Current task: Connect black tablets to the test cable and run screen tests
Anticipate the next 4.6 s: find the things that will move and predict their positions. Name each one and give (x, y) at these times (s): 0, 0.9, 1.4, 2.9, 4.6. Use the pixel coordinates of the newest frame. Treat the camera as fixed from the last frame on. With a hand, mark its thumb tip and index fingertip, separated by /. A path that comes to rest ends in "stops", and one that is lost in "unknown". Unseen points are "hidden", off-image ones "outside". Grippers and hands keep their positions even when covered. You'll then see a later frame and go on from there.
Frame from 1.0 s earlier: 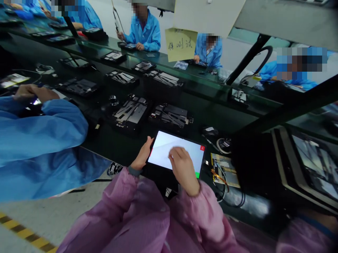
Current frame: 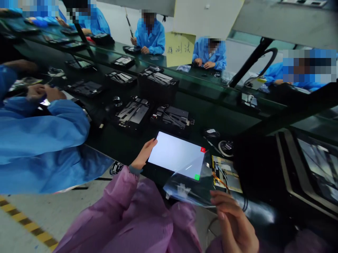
right hand: (219, 211)/(215, 212) (184, 172)/(183, 164) (199, 191)/(199, 181) (192, 190)/(190, 179) (209, 167)/(206, 168)

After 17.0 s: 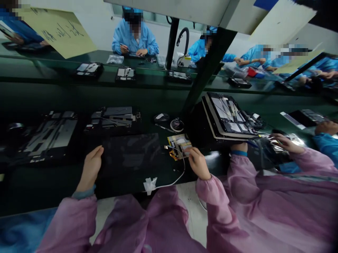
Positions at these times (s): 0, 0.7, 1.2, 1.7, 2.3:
white test cable: (180, 177) (180, 177) (181, 177) (181, 177) (175, 182)
left hand: (103, 148)/(103, 146) (176, 169)/(175, 170) (175, 171)/(177, 172) (172, 163)/(175, 154) (167, 147)/(167, 146)
right hand: (189, 155)/(182, 152) (181, 169)/(177, 167) (181, 169)/(177, 168) (186, 159)/(181, 159) (173, 148)/(173, 144)

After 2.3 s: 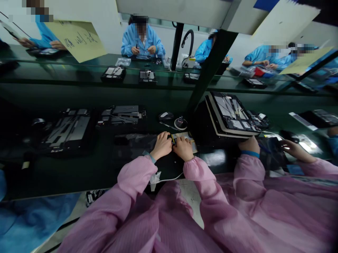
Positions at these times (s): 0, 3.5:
black tablet: (122, 115) (138, 128)
left hand: (171, 143)/(171, 143) (120, 141)/(111, 127)
right hand: (176, 145)/(176, 140) (137, 118)/(141, 115)

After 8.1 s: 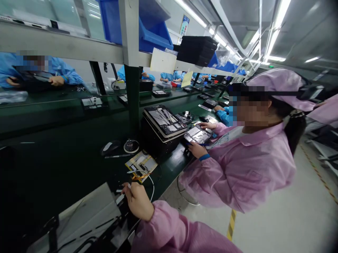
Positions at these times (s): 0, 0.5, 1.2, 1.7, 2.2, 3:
black tablet: (79, 223) (75, 240) (83, 218) (87, 218) (85, 220) (84, 213)
right hand: (126, 189)/(121, 195) (132, 169)/(126, 179) (121, 177)/(115, 177) (125, 181)/(117, 178) (121, 180)/(116, 179) (138, 165)/(135, 166)

